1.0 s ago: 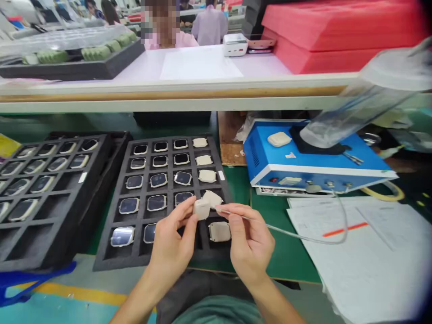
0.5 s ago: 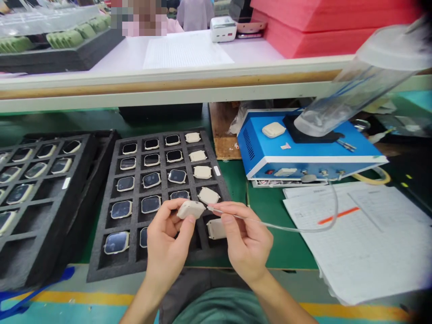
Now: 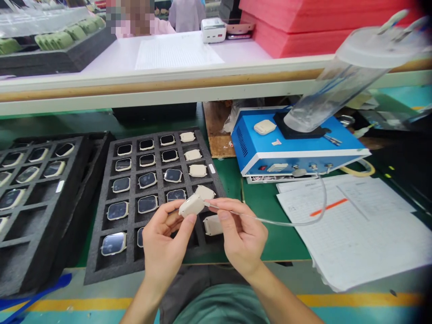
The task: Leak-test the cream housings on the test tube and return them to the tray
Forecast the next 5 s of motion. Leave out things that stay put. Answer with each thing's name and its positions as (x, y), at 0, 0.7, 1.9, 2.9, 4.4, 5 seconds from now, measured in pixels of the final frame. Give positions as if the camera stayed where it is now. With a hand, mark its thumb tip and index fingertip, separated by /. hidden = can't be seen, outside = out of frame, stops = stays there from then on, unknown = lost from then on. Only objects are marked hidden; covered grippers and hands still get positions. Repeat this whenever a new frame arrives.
clear flexible test tube: (289, 224) (288, 222) (283, 216) (287, 221) (287, 219) (300, 229)
cream watch housing: (192, 206) (192, 206) (190, 204) (193, 206) (191, 206) (186, 234)
left hand: (196, 212)/(187, 205) (197, 213)/(189, 205) (199, 212)/(185, 203) (199, 216)/(190, 207) (196, 213)/(185, 202) (179, 215)/(183, 209)

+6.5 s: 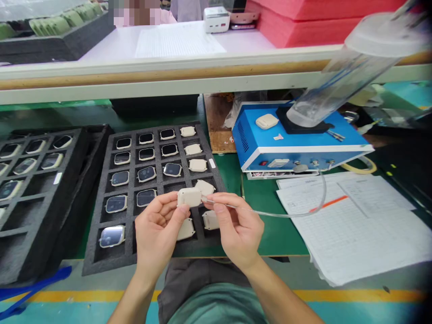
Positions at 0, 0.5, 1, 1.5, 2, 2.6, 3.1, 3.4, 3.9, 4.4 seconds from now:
clear flexible test tube: (287, 216) (287, 215) (288, 211) (287, 210) (289, 211) (289, 212) (287, 210) (296, 216) (297, 221) (305, 221)
cream watch housing: (190, 197) (191, 198) (189, 196) (189, 195) (189, 196) (190, 197) (188, 196) (182, 196) (174, 195) (174, 195)
cream watch housing: (172, 169) (172, 169) (172, 169) (172, 169) (172, 169) (172, 169) (172, 169) (172, 169) (172, 172) (189, 194)
left hand: (191, 202)/(181, 196) (194, 206)/(182, 197) (195, 204)/(180, 195) (193, 202)/(177, 193) (194, 203)/(179, 194) (196, 206)/(182, 197) (193, 203)/(178, 192) (178, 200)/(174, 187) (172, 180)/(176, 176) (184, 196)/(182, 190)

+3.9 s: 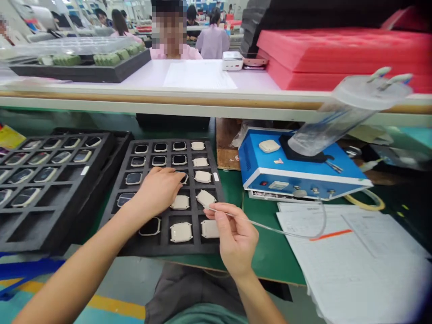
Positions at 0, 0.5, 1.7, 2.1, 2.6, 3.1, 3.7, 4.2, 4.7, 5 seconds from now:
clear flexible test tube: (287, 233) (295, 235) (281, 230) (282, 229) (285, 226) (283, 226) (284, 227) (283, 225) (294, 233) (292, 235)
cream watch housing: (182, 178) (195, 198) (203, 205) (203, 205) (203, 203) (202, 203) (203, 204) (202, 203) (195, 188) (184, 180)
left hand: (181, 185)/(186, 182) (191, 198)/(189, 194) (201, 210)/(202, 203) (200, 210)/(201, 202) (200, 208)/(198, 199) (201, 208)/(198, 200) (201, 210)/(201, 202) (200, 208)/(198, 200) (189, 186)/(194, 183) (180, 166)/(188, 168)

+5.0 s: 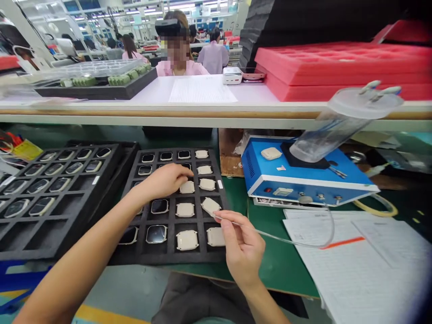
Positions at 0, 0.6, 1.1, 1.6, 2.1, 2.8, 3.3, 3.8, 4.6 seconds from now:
clear flexible test tube: (294, 242) (291, 241) (291, 239) (290, 246) (289, 247) (289, 247) (289, 247) (282, 241) (279, 240)
cream watch housing: (186, 167) (186, 167) (184, 165) (208, 213) (208, 214) (208, 213) stops
left hand: (183, 174)/(191, 175) (190, 187)/(195, 184) (185, 168)/(188, 167) (210, 219)/(205, 212) (208, 219)/(207, 213) (208, 219)/(207, 212) (209, 220)/(208, 213) (210, 218)/(205, 209) (208, 217)/(204, 208)

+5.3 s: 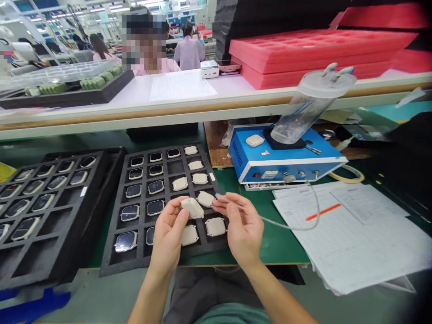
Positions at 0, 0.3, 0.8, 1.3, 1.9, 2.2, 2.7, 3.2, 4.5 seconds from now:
clear flexible test tube: (287, 227) (276, 218) stops
cream watch housing: (192, 208) (161, 205) (155, 207) (165, 208) (180, 221) (138, 197) (171, 182) (161, 174) (166, 186)
left hand: (189, 206)/(188, 200) (158, 200)/(161, 195) (153, 203)/(154, 198) (169, 211)/(165, 202) (182, 225)/(182, 214) (147, 198)/(144, 191) (183, 190)/(178, 187) (182, 176)/(179, 175) (175, 174)/(175, 183)
right hand: (229, 203)/(222, 198) (191, 193)/(185, 187) (175, 192)/(166, 193) (177, 208)/(170, 212) (185, 218)/(187, 224) (205, 214)/(206, 222) (204, 197)/(203, 205) (187, 182)/(186, 191) (204, 192)/(207, 197)

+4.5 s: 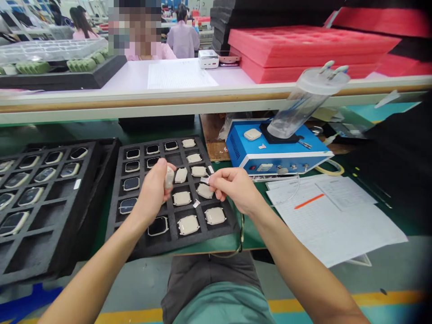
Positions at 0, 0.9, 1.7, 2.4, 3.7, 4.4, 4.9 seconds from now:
clear flexible test tube: (275, 201) (275, 201) (275, 201) (278, 202) (267, 196) (269, 199) (268, 199)
cream watch housing: (169, 177) (187, 201) (188, 201) (191, 202) (189, 194) (195, 195) (195, 195)
left hand: (178, 164)/(177, 174) (192, 191)/(191, 194) (190, 192)/(190, 196) (208, 200)/(193, 194) (196, 199)/(185, 185) (202, 203)/(191, 186) (200, 202)/(192, 186)
right hand: (207, 183)/(210, 187) (199, 204)/(200, 211) (201, 206)/(197, 211) (232, 197)/(234, 193) (208, 190)/(205, 190) stops

